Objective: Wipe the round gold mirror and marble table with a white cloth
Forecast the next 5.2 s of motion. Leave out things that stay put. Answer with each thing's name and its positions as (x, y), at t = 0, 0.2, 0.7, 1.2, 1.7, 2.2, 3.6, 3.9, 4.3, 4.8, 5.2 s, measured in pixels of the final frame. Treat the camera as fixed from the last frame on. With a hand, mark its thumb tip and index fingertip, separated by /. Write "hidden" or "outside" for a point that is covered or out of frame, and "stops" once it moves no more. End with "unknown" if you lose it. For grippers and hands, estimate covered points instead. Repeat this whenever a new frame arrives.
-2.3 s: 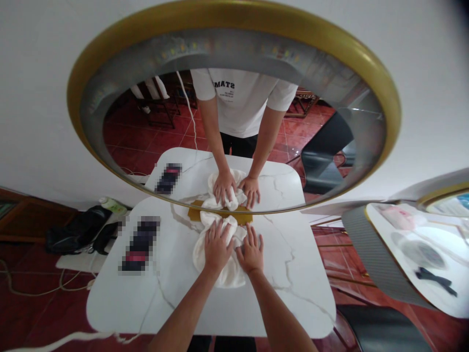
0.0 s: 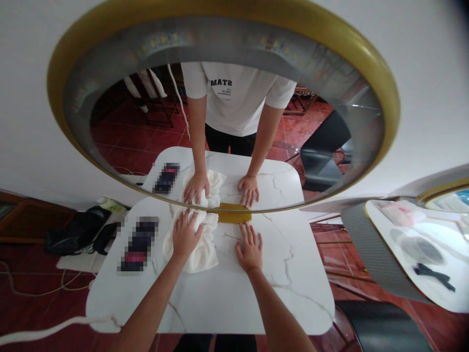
white cloth: (192, 242) (193, 244) (213, 251) (204, 251) (201, 249) (220, 253) (214, 249) (201, 250) (188, 245) (186, 249) (189, 253)
left hand: (200, 225)/(197, 212) (202, 227)/(199, 214) (223, 239)/(222, 224) (211, 235)/(208, 221) (209, 232)/(206, 218) (232, 238)/(231, 223) (223, 236)/(222, 221) (210, 235)/(207, 220) (197, 226)/(196, 213) (198, 230)/(198, 218) (201, 239)/(201, 225)

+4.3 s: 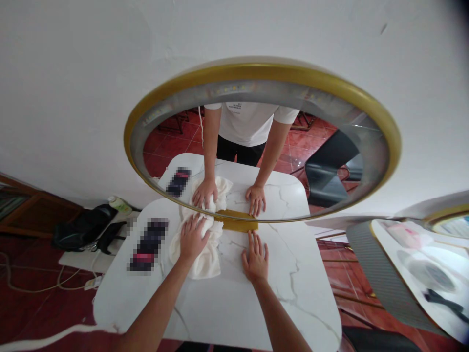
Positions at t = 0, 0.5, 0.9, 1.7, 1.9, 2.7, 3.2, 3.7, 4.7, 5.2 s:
white cloth: (197, 248) (195, 252) (198, 256) (220, 259) (214, 256) (211, 255) (218, 257) (190, 247) (219, 256) (197, 248)
left hand: (207, 231)/(206, 218) (207, 235)/(207, 222) (210, 244)/(211, 230) (233, 247)/(233, 231) (225, 242)/(224, 227) (220, 240)/(218, 226) (229, 244)/(227, 229) (200, 230)/(199, 217) (228, 242)/(227, 227) (204, 232)/(202, 218)

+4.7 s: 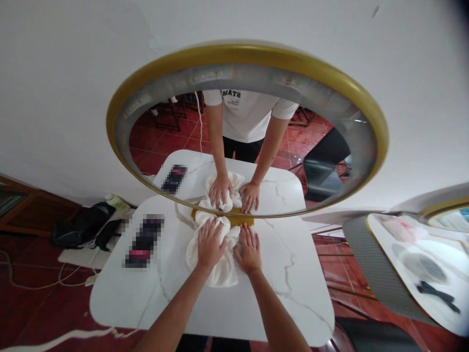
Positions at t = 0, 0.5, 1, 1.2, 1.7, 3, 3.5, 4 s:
white cloth: (214, 251) (192, 243) (194, 251) (194, 249) (194, 246) (204, 253) (213, 254) (192, 248)
left hand: (223, 238)/(223, 223) (200, 227)/(197, 214) (203, 238)/(201, 224) (202, 234)/(200, 221) (203, 229)/(200, 216) (215, 239)/(215, 225) (224, 239)/(223, 224) (201, 231)/(198, 217)

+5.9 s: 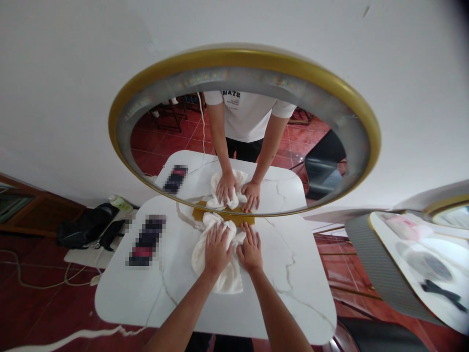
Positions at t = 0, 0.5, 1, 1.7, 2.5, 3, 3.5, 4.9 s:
white cloth: (218, 255) (204, 246) (193, 247) (194, 245) (196, 247) (199, 251) (206, 251) (214, 253)
left hand: (230, 242)/(229, 228) (212, 230)/(209, 216) (203, 231)/(201, 218) (205, 227)/(205, 215) (209, 231)/(209, 218) (211, 236)/(213, 222) (218, 237)/(219, 223) (225, 239)/(223, 224)

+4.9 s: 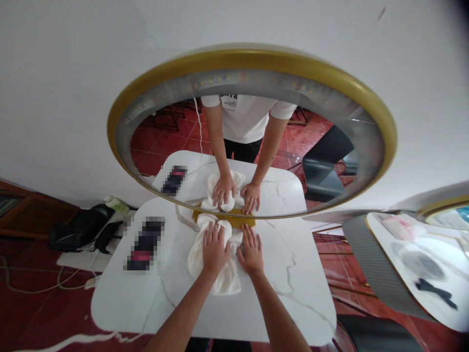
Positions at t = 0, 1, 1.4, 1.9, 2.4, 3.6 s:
white cloth: (215, 256) (207, 253) (224, 257) (196, 251) (193, 246) (195, 251)
left hand: (226, 242)/(224, 227) (216, 237)/(213, 224) (237, 241)/(235, 227) (206, 233)/(202, 220) (203, 227)/(202, 214) (206, 233)/(204, 220)

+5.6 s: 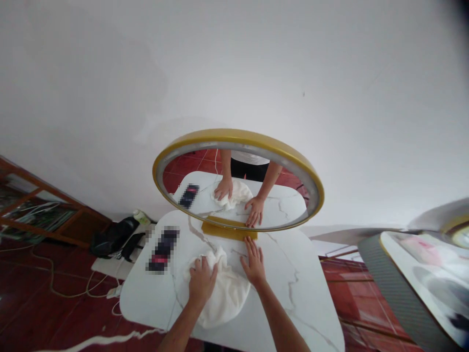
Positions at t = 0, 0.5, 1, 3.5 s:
white cloth: hidden (228, 299) (226, 297) (213, 288)
right hand: (244, 257)/(248, 240) (232, 325)/(231, 287) (233, 322)/(229, 289) (229, 308)/(222, 276)

